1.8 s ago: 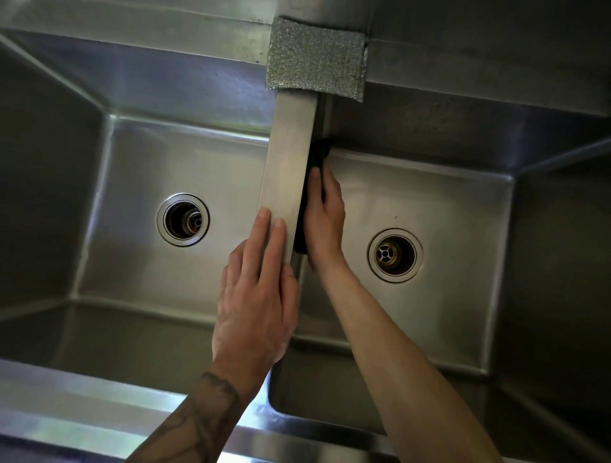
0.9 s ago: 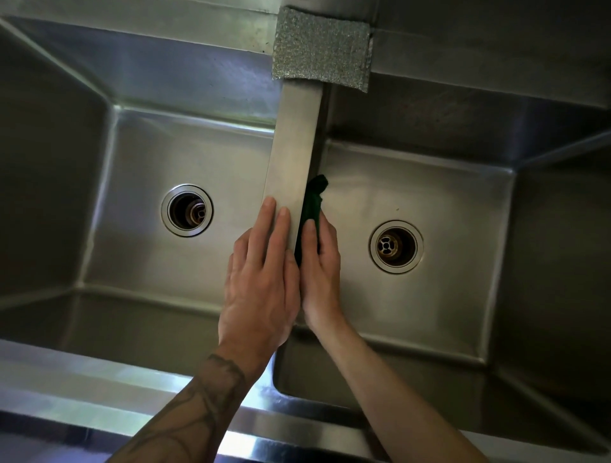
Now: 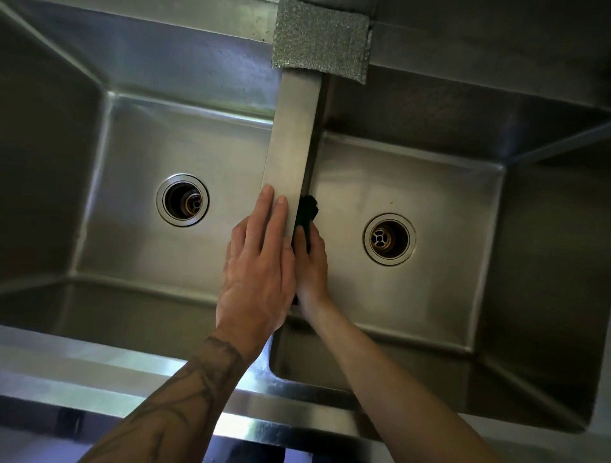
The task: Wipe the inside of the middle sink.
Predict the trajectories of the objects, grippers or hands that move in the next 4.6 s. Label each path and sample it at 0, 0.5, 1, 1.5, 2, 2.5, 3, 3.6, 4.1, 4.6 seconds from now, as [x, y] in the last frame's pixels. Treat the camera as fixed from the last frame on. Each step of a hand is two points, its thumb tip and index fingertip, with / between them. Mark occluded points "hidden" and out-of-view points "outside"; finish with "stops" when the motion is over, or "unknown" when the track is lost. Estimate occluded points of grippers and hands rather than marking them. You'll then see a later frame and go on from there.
dark green cloth: [305, 220] [305, 233] [301, 258] [293, 330] [306, 323] [310, 321] [325, 329] [357, 354] [368, 349] [379, 348]
left hand: [279, 236]/[273, 199] [281, 239]/[277, 200] [281, 242]/[275, 202] [276, 269]/[268, 237] [278, 333]/[246, 301] [278, 337]/[245, 304] [285, 349]/[247, 318] [290, 349]/[248, 319] stops
right hand: [301, 230]/[291, 220] [296, 244]/[285, 237] [286, 259]/[279, 249] [284, 282]/[275, 270] [297, 302]/[292, 287] [313, 333]/[307, 327] [330, 337]/[322, 331] [359, 357]/[345, 350] [372, 353]/[358, 342] [379, 356]/[367, 346]

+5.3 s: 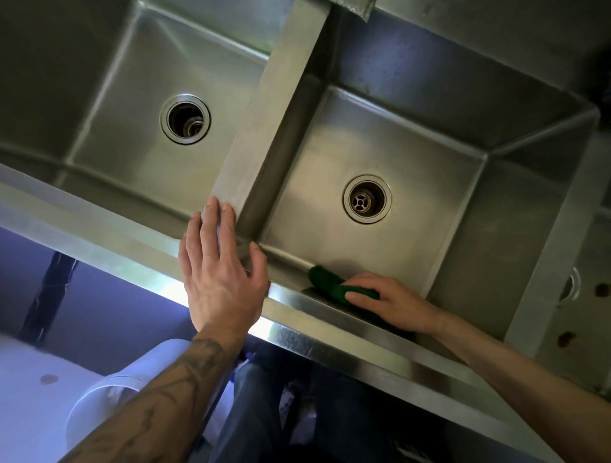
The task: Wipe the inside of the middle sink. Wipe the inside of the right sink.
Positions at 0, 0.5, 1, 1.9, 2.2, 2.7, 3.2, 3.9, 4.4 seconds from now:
dark green cloth: [342, 292] [355, 296] [370, 292] [324, 280] [381, 304] [363, 274] [437, 270] [442, 276] [442, 275]
left hand: [247, 244]/[219, 205] [247, 243]/[218, 205] [246, 243]/[218, 203] [252, 245]/[222, 205] [251, 245]/[221, 207] [357, 268]/[357, 257] [447, 278]/[427, 272] [455, 276]/[433, 273] [447, 265]/[423, 271]
right hand: [346, 294]/[336, 289] [354, 295]/[344, 293] [370, 298]/[363, 298] [320, 280]/[317, 286] [378, 299]/[376, 308] [363, 255]/[356, 256] [477, 267]/[454, 258] [552, 274]/[581, 255] [549, 273]/[581, 254]

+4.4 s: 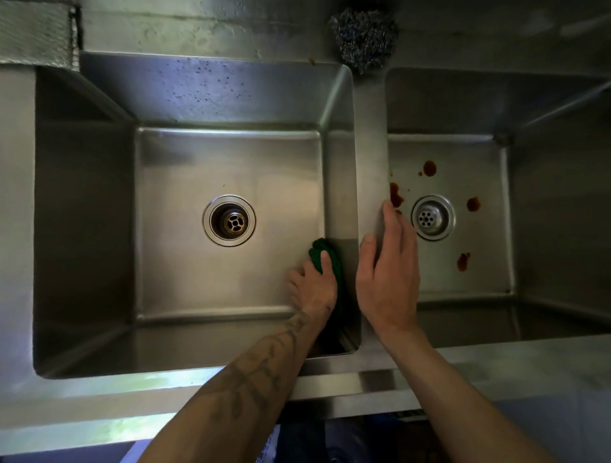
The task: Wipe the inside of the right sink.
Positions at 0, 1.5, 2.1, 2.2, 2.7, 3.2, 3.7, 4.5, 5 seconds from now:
dark green cloth: [325, 262] [336, 215] [337, 196] [345, 176] [340, 164] [328, 191] [330, 145] [336, 99] [327, 209]
left hand: [320, 252]/[312, 264] [337, 206]/[336, 208] [335, 183]/[337, 189] [342, 170]/[345, 172] [336, 153]/[339, 155] [328, 192]/[324, 195] [329, 132]/[329, 140] [336, 96]/[335, 93] [330, 214]/[326, 211]

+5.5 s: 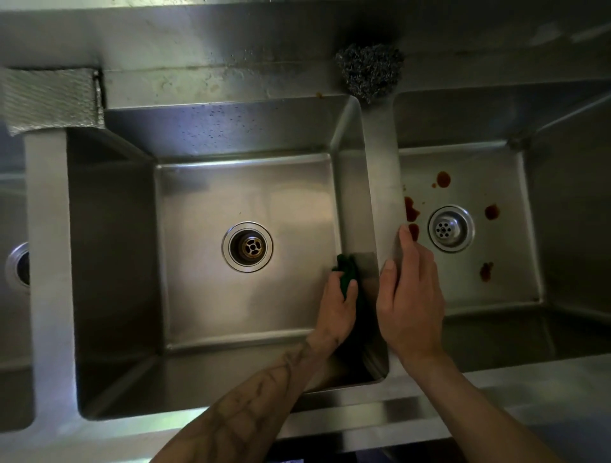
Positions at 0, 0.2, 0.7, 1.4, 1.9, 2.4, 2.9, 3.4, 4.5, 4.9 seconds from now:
dark green cloth: [347, 279] [358, 282] [406, 251] [450, 178] [399, 187] [389, 197] [412, 193] [413, 189] [393, 215] [394, 213]
left hand: [354, 279]/[352, 275] [359, 267]/[363, 271] [412, 236]/[397, 219] [454, 176]/[435, 154] [399, 199]/[384, 170] [399, 198]/[386, 168] [403, 208]/[388, 175] stops
right hand: [392, 260]/[407, 228] [393, 259]/[407, 228] [442, 257]/[439, 227] [435, 200]/[447, 170] [387, 196]/[393, 169] [380, 202]/[379, 181] [404, 195]/[403, 175] [402, 190]/[404, 170] [382, 222]/[382, 200] [380, 219]/[382, 197]

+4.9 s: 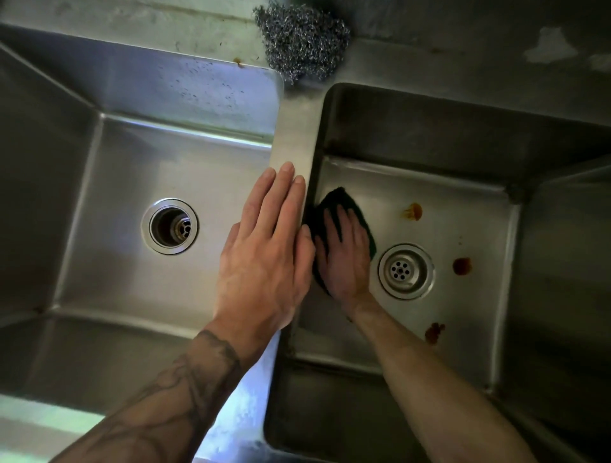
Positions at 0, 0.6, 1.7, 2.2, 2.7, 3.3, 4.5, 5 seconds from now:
dark green cloth: [340, 234] [345, 260] [354, 241] [330, 276] [323, 314] [349, 289] [349, 301] [353, 300]
left hand: [299, 226]/[292, 180] [297, 223]/[291, 178] [298, 222]/[291, 177] [298, 223]/[291, 177] [298, 223]/[292, 178] [298, 223]/[292, 178] [301, 228]/[290, 180] [296, 278]/[286, 228]
right hand: [321, 236]/[332, 212] [332, 265]/[331, 238] [337, 240]/[349, 215] [311, 286]/[318, 257] [312, 335]/[306, 303] [334, 294]/[340, 265] [338, 317]/[339, 283] [341, 313]/[342, 281]

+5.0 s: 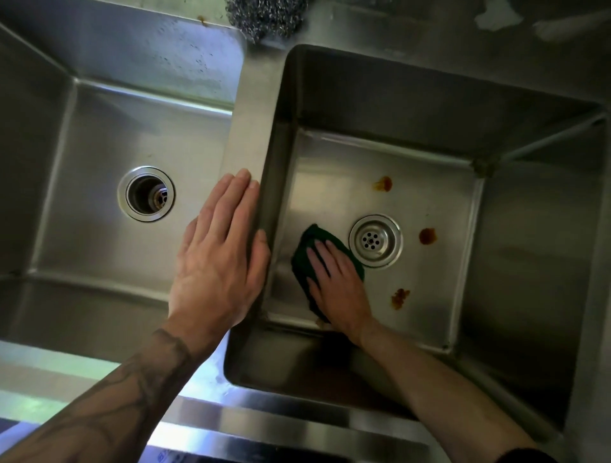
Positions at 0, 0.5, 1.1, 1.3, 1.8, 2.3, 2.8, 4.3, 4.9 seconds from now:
dark green cloth: [325, 267] [335, 281] [409, 286] [383, 287] [401, 285] [398, 293] [397, 291] [426, 241] [433, 232]
right hand: [312, 280]/[314, 249] [325, 293]/[323, 264] [397, 292]/[406, 267] [367, 295]/[377, 266] [386, 287]/[403, 262] [385, 309]/[394, 275] [384, 303]/[391, 272] [414, 233]/[437, 220] [422, 227]/[436, 209]

